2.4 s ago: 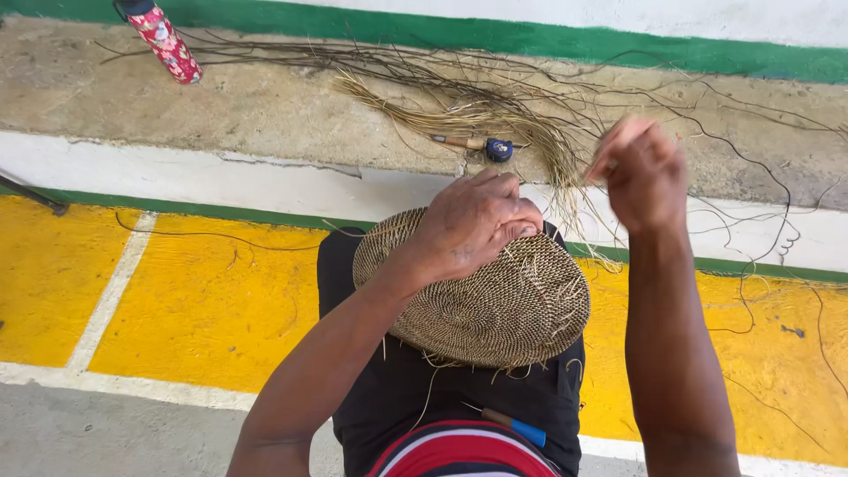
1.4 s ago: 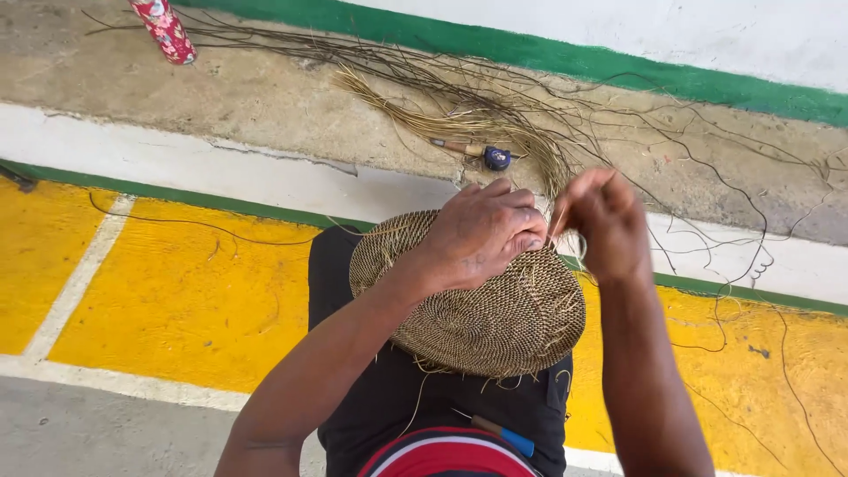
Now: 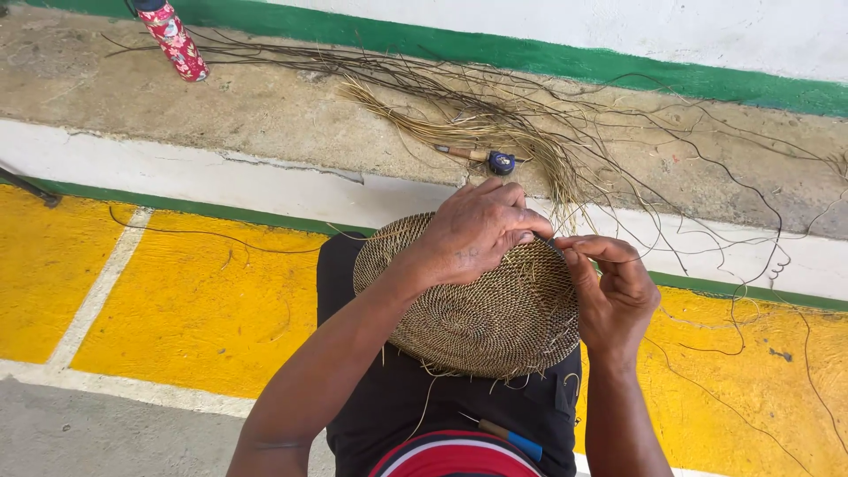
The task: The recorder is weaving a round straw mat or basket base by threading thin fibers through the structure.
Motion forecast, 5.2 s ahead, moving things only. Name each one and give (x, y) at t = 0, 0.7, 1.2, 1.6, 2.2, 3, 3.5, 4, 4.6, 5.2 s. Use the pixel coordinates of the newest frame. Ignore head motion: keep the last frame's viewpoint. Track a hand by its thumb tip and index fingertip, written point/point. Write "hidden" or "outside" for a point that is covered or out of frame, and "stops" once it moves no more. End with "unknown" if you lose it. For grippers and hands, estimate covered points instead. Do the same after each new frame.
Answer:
thin pale weaving fiber: (562, 244) (623, 272) (615, 268) (582, 237) (592, 242) (633, 164) (556, 231) (553, 233) (591, 264) (560, 168)
left hand: (533, 239)/(549, 236) (529, 244)/(551, 238) (516, 249)/(560, 246) (527, 237)/(518, 237) (536, 248)/(532, 246) (528, 232)/(537, 228) (523, 235)/(536, 222) (524, 239)/(537, 227) (525, 252)/(552, 241) (524, 229)/(517, 235)
right hand: (569, 255)/(580, 248) (563, 267)/(563, 250) (553, 250)/(539, 241) (551, 224)/(539, 223) (557, 227)/(551, 240) (742, 188)/(736, 163) (573, 246)/(587, 240) (575, 241)/(591, 235) (540, 241)/(533, 228) (613, 5)/(604, 10)

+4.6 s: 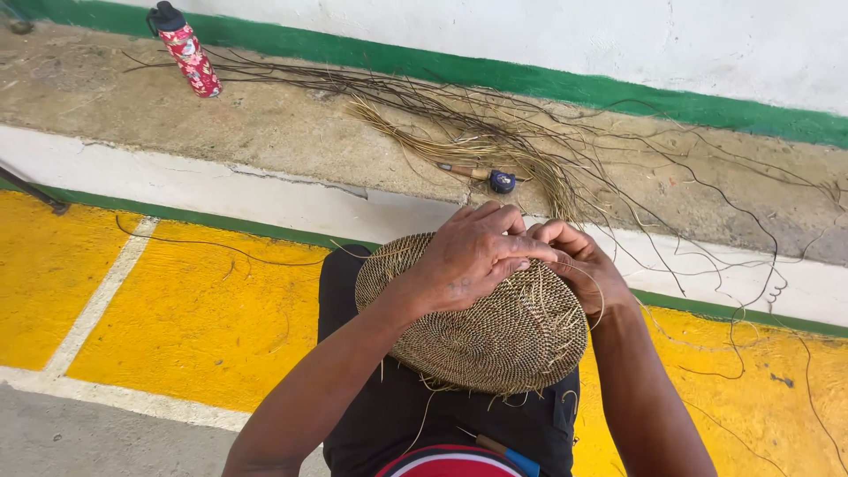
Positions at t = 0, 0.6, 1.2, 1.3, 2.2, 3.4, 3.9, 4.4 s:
thin pale weaving fiber: (594, 282) (564, 189) (580, 243) (557, 238) (596, 275) (553, 236) (568, 233) (600, 239)
left hand: (529, 268)/(555, 259) (528, 247)/(521, 252) (523, 251)/(546, 233) (525, 251)/(546, 231) (521, 256)/(547, 238) (525, 244)/(526, 245) (523, 243)/(547, 235) (520, 245)/(545, 234)
right hand: (543, 259)/(537, 246) (616, 37)/(607, 42) (569, 257)/(583, 242) (559, 265)/(570, 254) (558, 268)/(564, 259) (565, 161)/(562, 178) (573, 261)/(595, 238) (544, 262)/(550, 255)

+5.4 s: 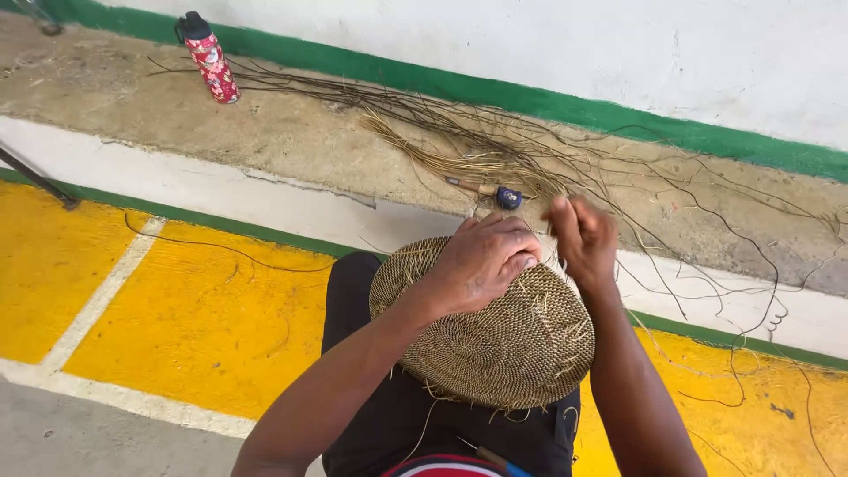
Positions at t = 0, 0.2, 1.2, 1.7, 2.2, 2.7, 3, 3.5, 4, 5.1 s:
thin pale weaving fiber: (553, 238) (544, 215) (587, 242) (573, 286) (553, 248) (538, 193) (583, 235) (570, 235) (555, 272) (553, 235)
left hand: (535, 263)/(532, 262) (535, 267)/(529, 269) (530, 279)/(541, 257) (531, 283)/(547, 269) (531, 284)/(543, 264) (528, 261)/(532, 263) (526, 265)/(535, 254) (525, 272)/(539, 251) (529, 280)/(549, 263) (521, 269)/(523, 244)
right hand: (558, 200)/(549, 223) (552, 157)/(556, 187) (556, 279)/(564, 269) (550, 261)/(544, 255) (569, 218)/(540, 223) (551, 200)/(563, 224) (656, 237)/(643, 232) (554, 267)/(563, 256) (552, 251)/(544, 242) (595, 183)/(578, 195)

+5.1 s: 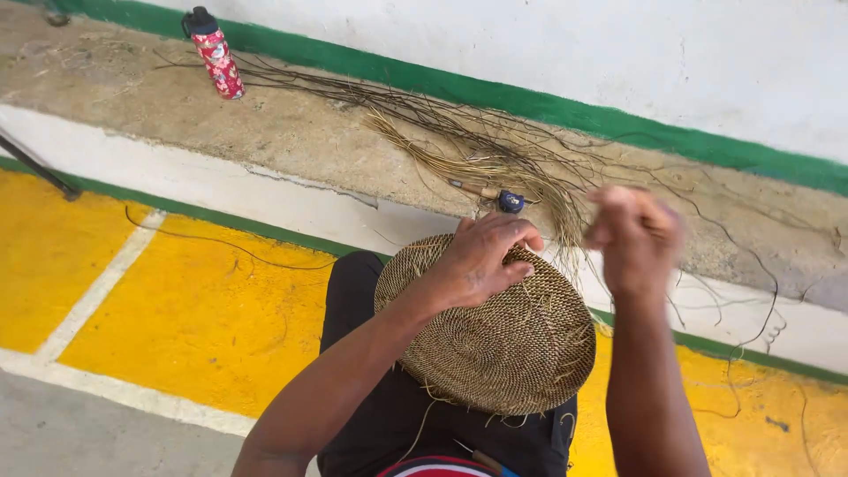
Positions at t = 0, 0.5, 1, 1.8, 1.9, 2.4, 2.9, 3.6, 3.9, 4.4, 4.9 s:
round woven straw mat: (485, 323) (486, 326) (483, 326) (493, 330) (493, 330) (495, 327) (494, 316) (464, 311) (477, 316) (479, 301) (470, 297)
thin pale weaving fiber: (576, 238) (585, 244) (574, 254) (572, 224) (562, 232) (560, 217) (600, 252) (600, 252) (600, 252) (600, 252) (568, 285)
left hand: (532, 275)/(535, 250) (534, 281)/(544, 254) (537, 284)/(549, 257) (540, 291)/(549, 262) (536, 287)/(537, 259) (538, 288)/(534, 261) (523, 234)/(519, 236) (540, 242)/(530, 243) (533, 241)/(527, 245) (528, 248)/(521, 248) (539, 276)/(544, 275)
right hand: (612, 194)/(594, 205) (556, 274)/(560, 266) (550, 273)/(554, 265) (596, 203)/(582, 207) (570, 244)/(552, 236) (575, 157)/(578, 187) (573, 294)/(568, 282) (562, 326)/(552, 312) (578, 331)/(571, 313) (570, 333)/(566, 316) (561, 259)/(552, 267)

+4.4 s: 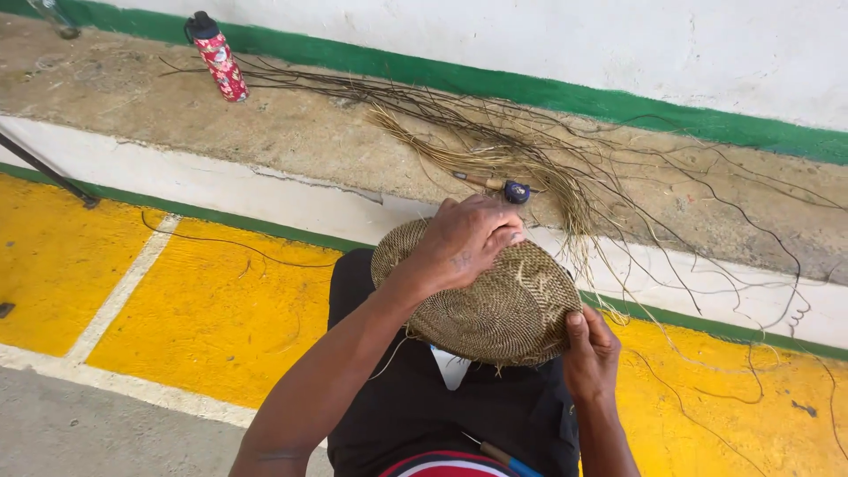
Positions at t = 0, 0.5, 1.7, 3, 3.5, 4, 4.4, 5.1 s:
round woven straw mat: (477, 290) (467, 287) stops
thin pale weaving fiber: (583, 241) (552, 275) (536, 267) (540, 247) (542, 231) (512, 276) (507, 259) (549, 282)
left hand: (522, 234)/(514, 235) (535, 262)/(541, 260) (531, 263)/(553, 257) (527, 271)/(537, 258) (530, 261)/(534, 265) (530, 275)/(539, 259) (528, 274)/(541, 259) (523, 274)/(546, 259)
right hand: (574, 316)/(568, 299) (558, 242)/(551, 251) (543, 279)/(555, 277) (583, 225)/(580, 229) (592, 165)/(590, 196) (565, 285)/(574, 277) (561, 273)/(574, 264) (547, 265)/(538, 254)

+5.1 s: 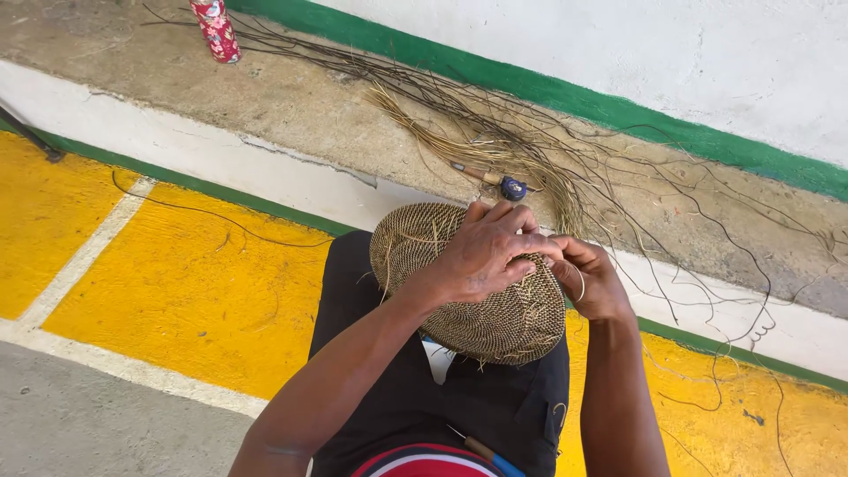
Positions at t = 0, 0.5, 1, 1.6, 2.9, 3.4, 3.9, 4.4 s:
thin pale weaving fiber: (580, 280) (569, 281) (563, 263) (587, 254) (579, 274) (560, 249) (560, 261) (574, 280)
left hand: (531, 271)/(556, 258) (529, 275)/(551, 263) (533, 270)/(549, 269) (544, 266)/(542, 263) (525, 260)/(556, 257) (520, 268)/(551, 273) (536, 267)/(537, 265) (531, 269)/(547, 265)
right hand: (550, 263)/(542, 252) (549, 265)/(545, 256) (562, 255)/(546, 257) (652, 202)/(645, 243) (550, 277)/(560, 275) (575, 235)/(573, 234) (568, 249)/(563, 266) (596, 315)/(598, 303)

